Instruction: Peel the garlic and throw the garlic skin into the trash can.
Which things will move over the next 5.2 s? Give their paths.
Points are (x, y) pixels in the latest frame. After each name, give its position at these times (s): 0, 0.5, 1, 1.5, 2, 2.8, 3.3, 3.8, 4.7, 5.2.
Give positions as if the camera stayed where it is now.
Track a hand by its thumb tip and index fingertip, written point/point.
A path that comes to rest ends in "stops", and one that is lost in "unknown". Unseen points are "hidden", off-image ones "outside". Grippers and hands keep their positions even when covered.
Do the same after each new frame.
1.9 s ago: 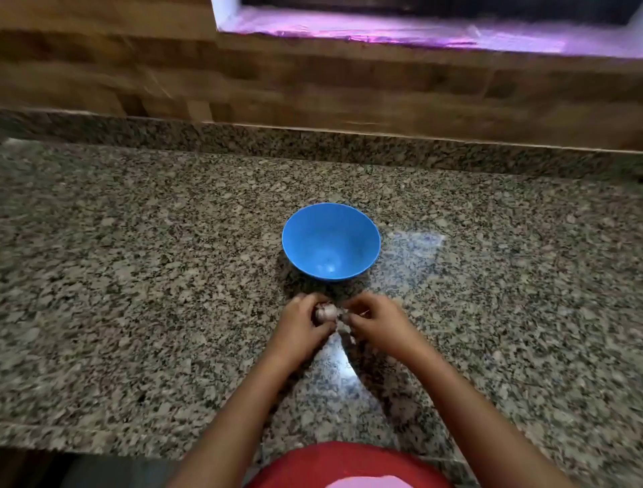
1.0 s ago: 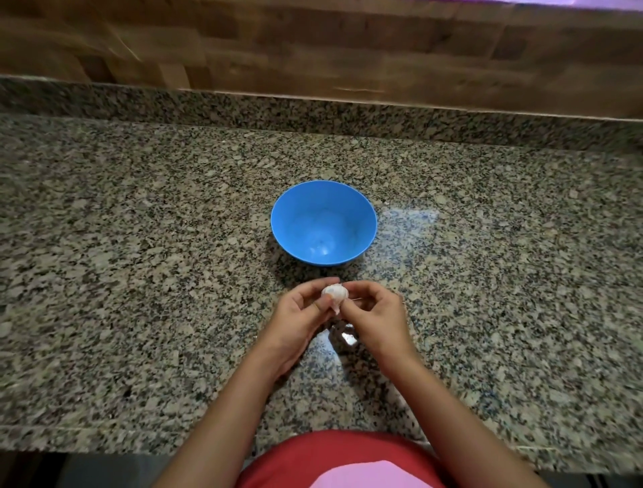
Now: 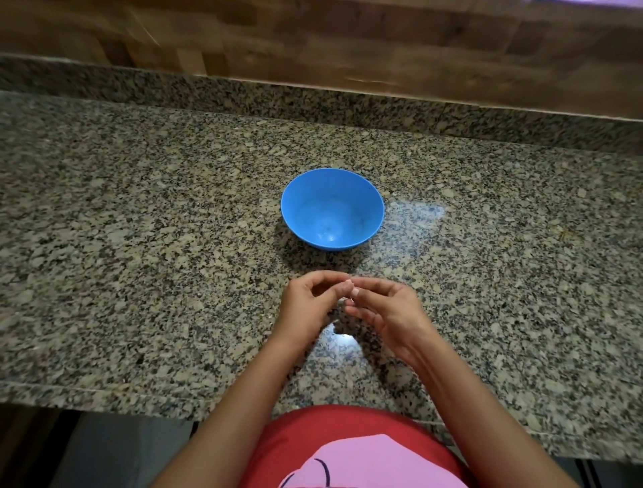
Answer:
small garlic clove: (350, 289) (352, 298) (350, 302) (354, 297) (357, 293) (356, 292) (353, 296) (352, 301) stops
left hand: (350, 285)/(351, 279) (348, 293)/(354, 290) (350, 292)/(353, 288) (352, 296)/(357, 291) (352, 289)/(358, 285) (356, 299)/(357, 287) (354, 298)/(354, 288) (351, 300)/(351, 292) stops
right hand: (349, 293)/(346, 286) (349, 300)/(349, 299) (348, 296)/(346, 297) (346, 303)/(350, 305) (357, 301)/(361, 295) (354, 300)/(357, 295) (350, 302)/(353, 295) (351, 307)/(350, 298) (354, 310)/(348, 300) (350, 309)/(362, 301)

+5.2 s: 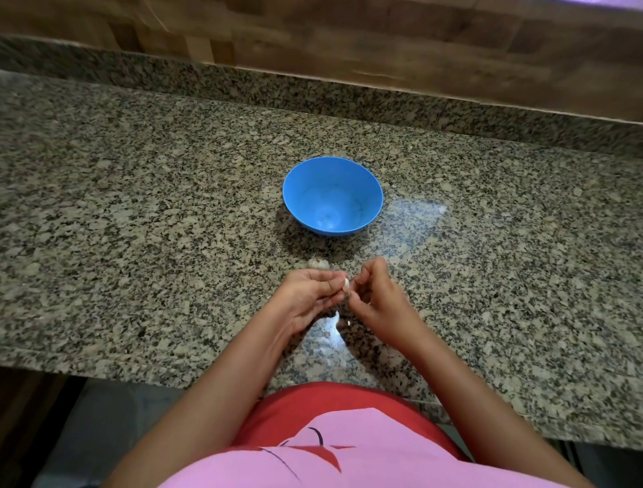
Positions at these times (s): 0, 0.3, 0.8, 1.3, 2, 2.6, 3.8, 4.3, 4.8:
small garlic clove: (347, 285) (351, 285) (348, 287) (352, 290) (336, 281) hidden (369, 291) (370, 286) (367, 290)
left hand: (344, 285)/(348, 280) (350, 282)/(352, 280) (349, 290)/(348, 285) (351, 293)/(355, 291) (334, 284)/(336, 279) (343, 309)/(341, 303) (366, 286)/(364, 290) (365, 286)/(352, 282) (349, 299)/(357, 300)
right hand: (346, 291)/(358, 282) (351, 288)/(366, 280) (345, 290)/(365, 278) (347, 294)/(365, 281) (343, 282)/(337, 282) (360, 287)/(359, 292) (369, 301)/(364, 292) (369, 298)/(366, 288) (371, 297)/(367, 288)

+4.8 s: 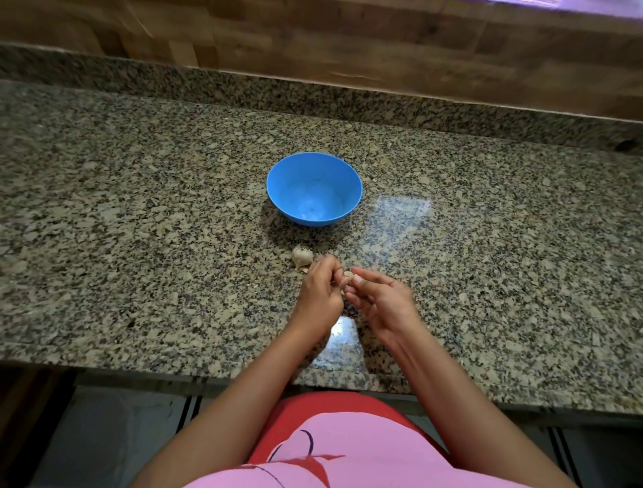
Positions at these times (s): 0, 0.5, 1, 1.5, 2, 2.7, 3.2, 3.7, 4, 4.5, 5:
small garlic clove: (349, 275) (357, 272) (352, 277) (358, 278) (351, 278) (359, 287) (358, 287) (358, 289) (371, 281) (359, 285) (361, 273)
left hand: (333, 285)/(339, 283) (331, 285)/(348, 283) (351, 277)/(355, 269) (351, 277)/(353, 275) (343, 274)/(352, 279) (334, 262)/(336, 267) (355, 278)/(356, 274) (353, 282)/(351, 283) (340, 288)/(342, 286) (358, 287)/(359, 278) (357, 272)/(363, 262)
right hand: (352, 280)/(349, 272) (360, 274)/(355, 268) (351, 282)/(354, 280) (357, 281)/(355, 276) (356, 279)/(350, 273) (352, 292)/(354, 284) (360, 284)/(357, 277) (357, 290)/(349, 280) (368, 281)/(367, 276) (362, 288)/(371, 278) (361, 276)/(364, 269)

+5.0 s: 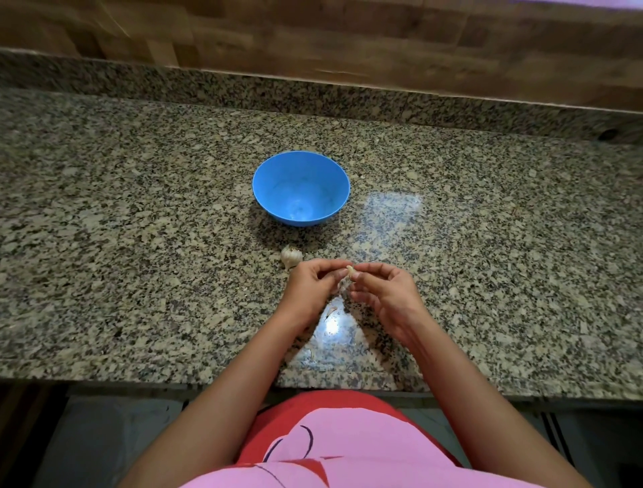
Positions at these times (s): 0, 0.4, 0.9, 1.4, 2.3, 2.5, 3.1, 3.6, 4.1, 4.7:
small garlic clove: (351, 272) (359, 251) (353, 261) (353, 261) hidden hidden hidden hidden hidden hidden
papery garlic skin scraps: hidden (331, 311) (328, 304) (324, 320) (64, 454) outside outside hidden hidden hidden
left hand: (347, 271)/(352, 260) (327, 278)/(329, 260) (329, 316)/(319, 281) (315, 333)/(319, 326) (85, 434)/(53, 450) outside outside outside outside outside
right hand: (350, 275)/(353, 268) (354, 261)/(354, 250) (326, 307)/(320, 292) (338, 301)/(332, 295) (104, 415)/(93, 420) outside outside outside outside (34, 320)/(19, 318)

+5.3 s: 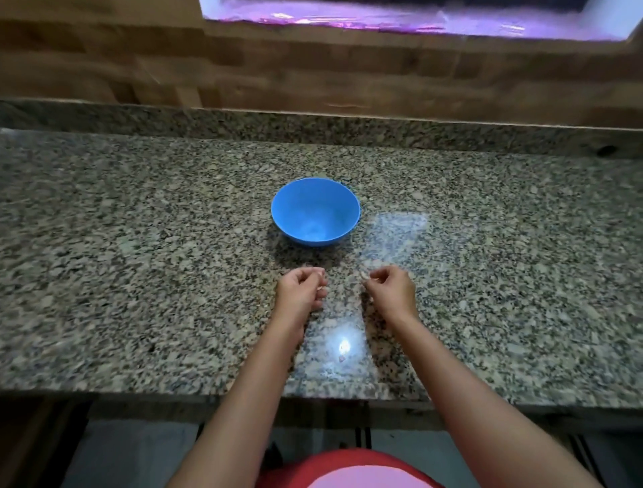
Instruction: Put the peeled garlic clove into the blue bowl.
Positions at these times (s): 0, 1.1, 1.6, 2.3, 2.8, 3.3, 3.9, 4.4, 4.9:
small garlic clove: (365, 276) (308, 236) stops
small garlic clove: (311, 289) (311, 289) (311, 289) (322, 291) (332, 292) (336, 294) (327, 298) (327, 297) (333, 294)
left hand: (317, 273)/(324, 274) (314, 286)/(316, 278) (303, 295)/(298, 288) (314, 309)/(314, 292) (329, 292)/(326, 290) (337, 298)/(336, 302) (325, 295)/(329, 294) (324, 292)/(328, 296) (325, 289)/(328, 293)
right hand: (366, 280)/(368, 277) (338, 277)/(336, 278) (315, 292)/(315, 289) (341, 310)/(339, 312) (332, 298)/(329, 293) (337, 299)/(333, 293) (329, 303)/(327, 298) (330, 299)/(327, 294) (336, 291)/(334, 291)

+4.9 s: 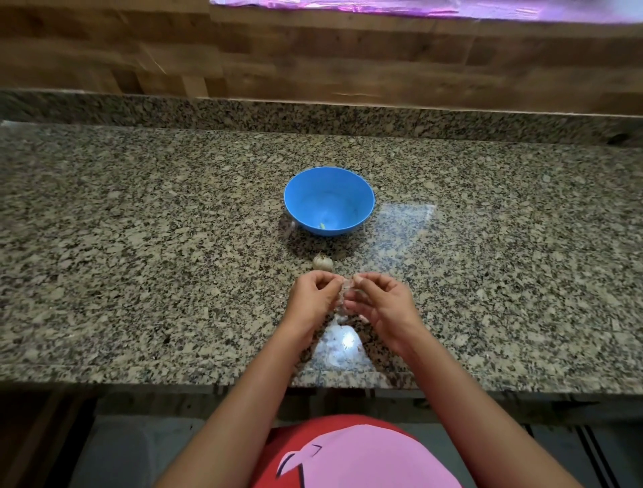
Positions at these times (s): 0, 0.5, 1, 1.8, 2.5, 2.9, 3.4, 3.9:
small garlic clove: (352, 283) (347, 280) (349, 277) (355, 289) (362, 270) (360, 271) hidden hidden
papery garlic skin scraps: hidden hidden hidden (340, 305) (342, 303) (342, 302) (309, 313) outside
left hand: (342, 278)/(346, 282) (343, 278)/(344, 280) (343, 277)/(347, 277) (325, 276)/(325, 273) (340, 285)/(339, 286) (324, 298)/(330, 289) (298, 319)/(304, 312) outside
right hand: (355, 280)/(353, 279) (350, 284)/(352, 285) (354, 282)/(351, 281) (357, 295)/(353, 289) (364, 271)/(361, 270) (336, 308)/(339, 292) (321, 314)/(315, 312) outside

